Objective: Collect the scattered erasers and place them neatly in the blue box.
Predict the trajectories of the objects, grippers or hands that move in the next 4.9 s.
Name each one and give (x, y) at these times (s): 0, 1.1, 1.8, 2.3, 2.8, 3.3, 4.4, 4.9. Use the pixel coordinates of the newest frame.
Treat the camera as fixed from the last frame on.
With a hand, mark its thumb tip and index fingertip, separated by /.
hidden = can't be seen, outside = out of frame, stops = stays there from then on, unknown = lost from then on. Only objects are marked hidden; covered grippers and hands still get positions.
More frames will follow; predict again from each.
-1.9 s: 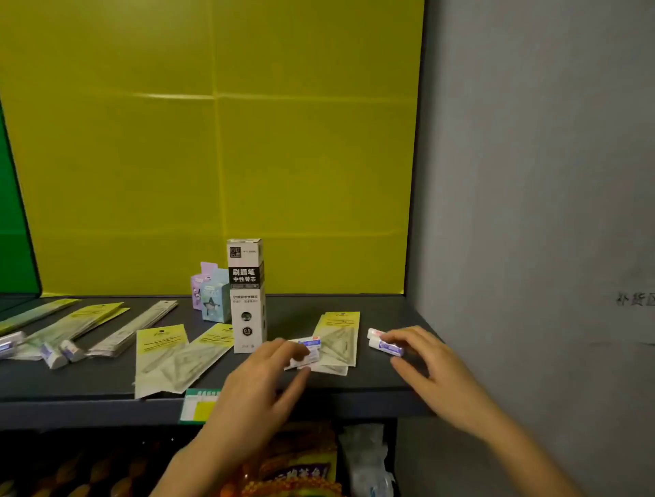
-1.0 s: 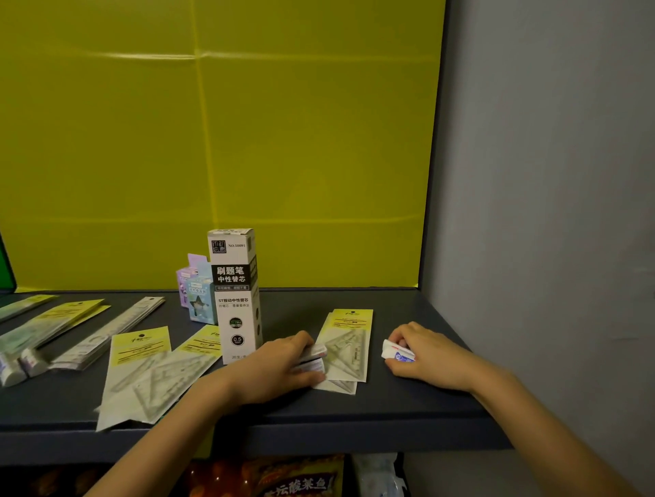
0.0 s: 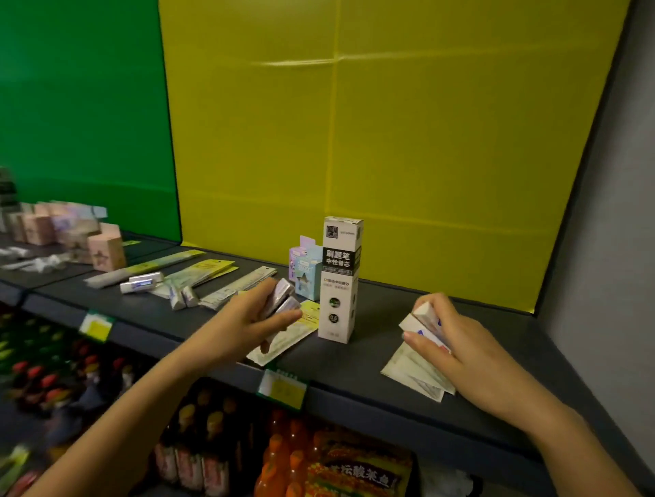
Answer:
pair of white and blue erasers: (280, 299) outside outside outside outside outside outside outside
pair of white and blue erasers: (425, 327) outside outside outside outside outside outside outside
left hand: (302, 310)/(295, 307) outside outside outside outside outside outside outside
right hand: (400, 327)/(407, 318) outside outside outside outside outside outside outside

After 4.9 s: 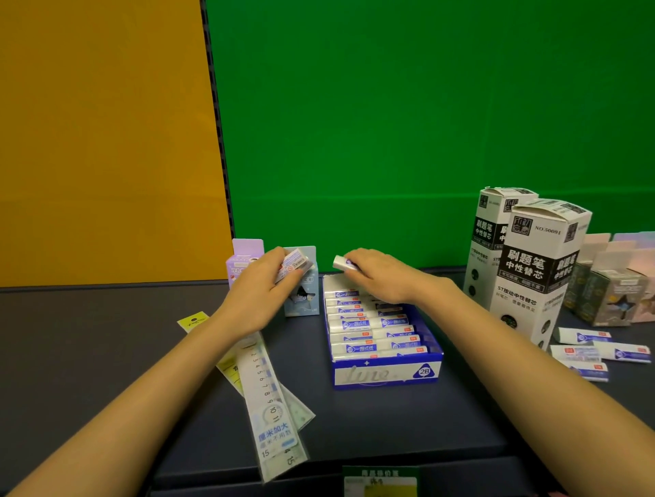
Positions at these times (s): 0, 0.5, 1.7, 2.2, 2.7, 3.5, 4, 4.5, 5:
pair of white and blue erasers: (294, 263) (294, 263) (345, 262) (351, 274) (351, 294) (353, 294) (350, 296) stops
pair of white and blue erasers: (346, 264) (342, 285) hidden (365, 292) stops
pair of white and blue erasers: (604, 344) (604, 344) (604, 344) (604, 344) (604, 344) (604, 344) (604, 344) (604, 344) (580, 340)
left hand: (303, 263)/(294, 268) (302, 264)/(294, 266) (356, 265)/(352, 271) (350, 273)/(342, 276) (350, 292)/(346, 282) (346, 296)/(348, 294) (389, 313)/(383, 318) (611, 403)/(597, 383) (610, 376)/(586, 337)
right hand: (342, 269)/(347, 274) (340, 288)/(332, 276) (352, 271)/(342, 255) (378, 282)/(379, 276) (382, 289)/(376, 280) (389, 287)/(371, 284) (418, 314)/(396, 299) (636, 353)/(599, 331) (600, 353)/(564, 318)

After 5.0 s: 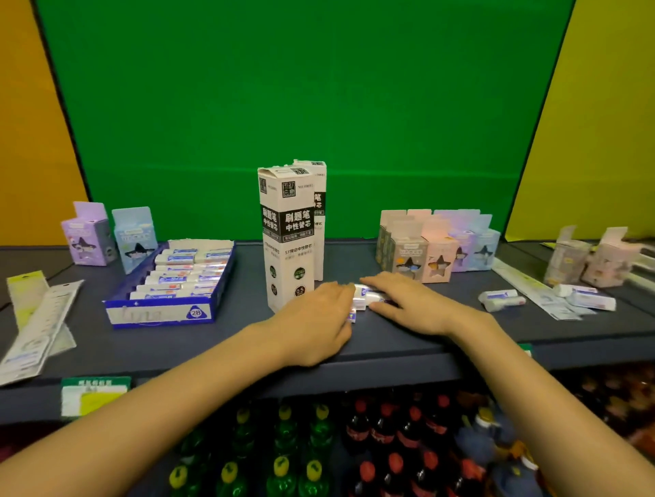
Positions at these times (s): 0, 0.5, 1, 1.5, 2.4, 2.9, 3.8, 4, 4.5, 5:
pair of white and blue erasers: (355, 308) (354, 308) (348, 315) (252, 292) (107, 244) (141, 235) (119, 233) (118, 234) (122, 237) (123, 239)
pair of white and blue erasers: (369, 294) (379, 291) (390, 282) (372, 276) (184, 242) (196, 257) (165, 246) (165, 247) (158, 248) (157, 258)
left hand: (353, 315)/(355, 288) (363, 323)/(351, 309) (362, 330)/(346, 317) (280, 294)/(265, 299) (123, 252)/(117, 249) (150, 238)/(146, 236) (133, 236)/(126, 234) stops
right hand: (367, 301)/(357, 275) (370, 303)/(377, 294) (375, 291)/(378, 277) (358, 289)/(355, 279) (174, 249)/(182, 238) (194, 260)/(194, 247) (166, 244)/(169, 244) (164, 252)/(159, 238) (162, 244)/(170, 249) (162, 263)/(162, 255)

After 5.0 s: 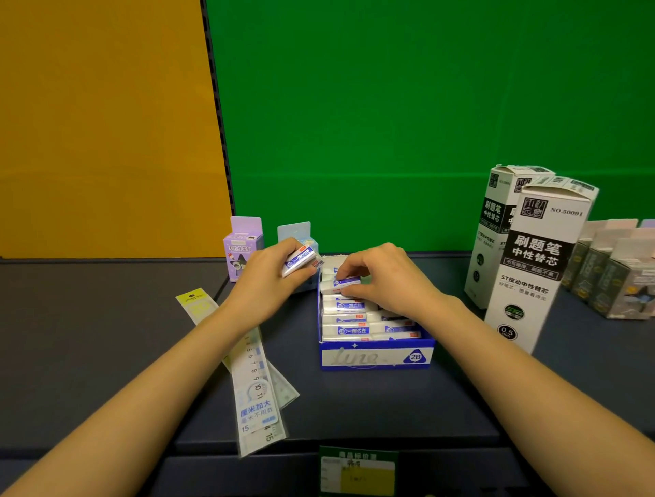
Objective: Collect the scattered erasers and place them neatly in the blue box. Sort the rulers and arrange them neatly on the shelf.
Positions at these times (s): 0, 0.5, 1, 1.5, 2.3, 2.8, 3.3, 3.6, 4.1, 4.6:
pair of white and blue erasers: (299, 260) (301, 262) (311, 264) (315, 249) (353, 290) (361, 292) (360, 293) (358, 292) (350, 300) (339, 310)
pair of white and blue erasers: (341, 284) (341, 284) (365, 279) stops
ruler in white packaging: (254, 383) (254, 383) (254, 383) (254, 383) (254, 383) (254, 383) (254, 383) (254, 383) (254, 383) (249, 359)
ruler in yellow packaging: (227, 343) (227, 343) (227, 343) (227, 343) (227, 343) (227, 343) (227, 343) (227, 343) (227, 343) (217, 306)
left hand: (316, 263)/(304, 260) (319, 266)/(310, 261) (331, 271)/(324, 267) (332, 252)/(320, 257) (356, 289)/(351, 274) (359, 288)/(356, 279) (358, 289)/(356, 280) (353, 290)/(355, 281) (202, 301)/(182, 313) (229, 304)/(201, 298)
right hand: (340, 288)/(335, 278) (346, 287)/(337, 278) (334, 267)/(325, 252) (373, 260)/(371, 255) (390, 291)/(381, 280) (389, 289)/(375, 282) (387, 288)/(377, 284) (384, 288)/(377, 288) (278, 308)/(275, 314) (220, 375)/(246, 323)

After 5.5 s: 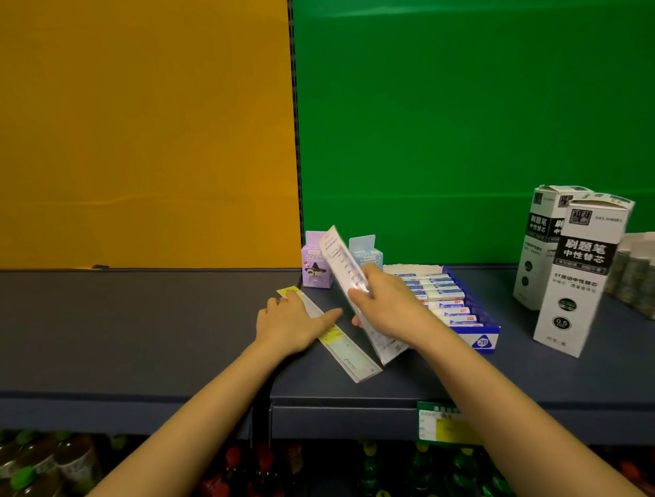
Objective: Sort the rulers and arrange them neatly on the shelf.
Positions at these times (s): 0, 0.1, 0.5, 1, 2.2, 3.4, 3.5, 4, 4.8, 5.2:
ruler in white packaging: (360, 294) (366, 284) (388, 293) (456, 296) outside outside outside outside outside outside
ruler in yellow packaging: (330, 333) (331, 334) (281, 339) (288, 300) outside outside outside outside outside outside
left hand: (339, 310)/(294, 294) (349, 320)/(299, 291) (304, 327)/(285, 291) (296, 287)/(282, 276) outside outside outside outside outside outside
right hand: (347, 291)/(352, 278) (356, 278)/(355, 268) (374, 283)/(372, 274) (440, 282)/(429, 273) outside outside outside outside outside outside

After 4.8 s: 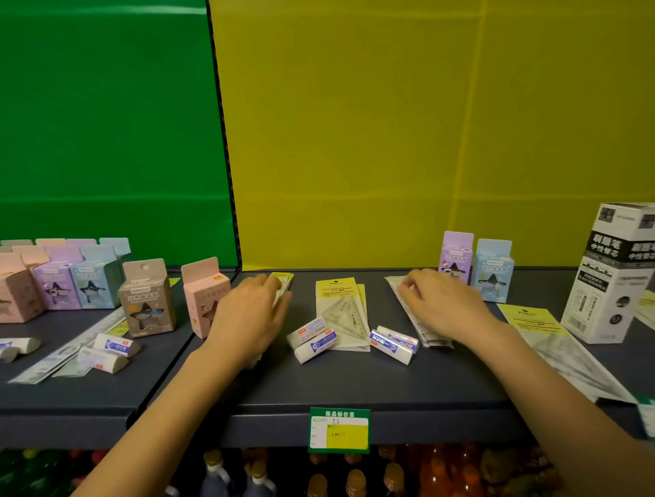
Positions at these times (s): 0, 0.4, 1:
ruler in white packaging: (414, 309) (406, 290) (406, 290)
pair of white and blue erasers: (311, 339) (317, 333) (293, 304)
pair of white and blue erasers: (394, 344) (387, 341) (386, 320)
left hand: (293, 290)/(282, 277) (332, 342)/(318, 319) (314, 313)/(295, 310)
right hand: (397, 279)/(403, 279) (370, 348)/(384, 327) (366, 331)/(386, 323)

